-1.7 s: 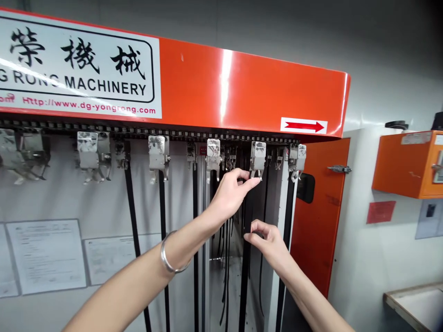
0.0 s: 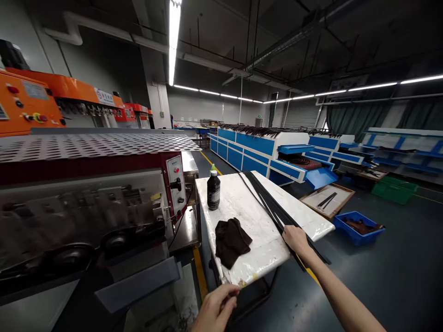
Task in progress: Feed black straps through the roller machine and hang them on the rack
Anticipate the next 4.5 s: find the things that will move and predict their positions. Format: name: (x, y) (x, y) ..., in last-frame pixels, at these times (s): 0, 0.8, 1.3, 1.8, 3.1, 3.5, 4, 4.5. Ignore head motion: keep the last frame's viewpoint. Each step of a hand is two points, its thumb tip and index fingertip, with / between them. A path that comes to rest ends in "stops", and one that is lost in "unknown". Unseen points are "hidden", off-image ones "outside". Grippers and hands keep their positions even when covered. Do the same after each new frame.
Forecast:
black strap: (278, 224) (230, 255) (243, 224) hidden outside outside outside (31, 161)
left hand: (244, 288)/(249, 288) (208, 330)/outside (123, 298)/(128, 292) unknown
right hand: (287, 231)/(286, 235) (242, 206)/(241, 208) unknown

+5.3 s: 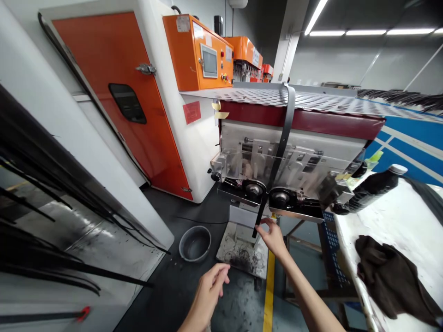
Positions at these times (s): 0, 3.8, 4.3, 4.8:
black strap: (287, 125) (252, 244) outside hidden
right hand: (257, 226)/(259, 226) (254, 233)/(256, 236) (188, 260)/(192, 249) unknown

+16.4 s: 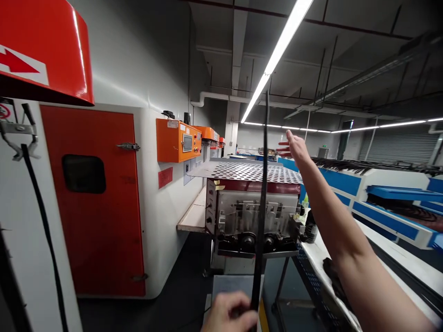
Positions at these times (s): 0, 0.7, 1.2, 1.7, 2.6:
black strap: hidden (264, 181) (266, 152) (264, 160) (265, 186)
right hand: (290, 131)/(281, 140) (264, 209)/(269, 215) (262, 185)/(267, 189) (262, 192)/(266, 197) (273, 273)/(277, 281)

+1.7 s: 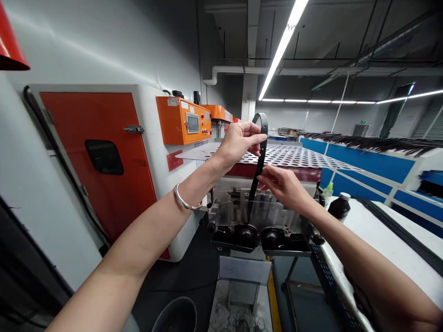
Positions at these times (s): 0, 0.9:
black strap: (263, 134) (265, 171)
left hand: (267, 138)/(265, 137) (253, 193)/(255, 189)
right hand: (260, 179)/(265, 185) (271, 274)/(276, 283)

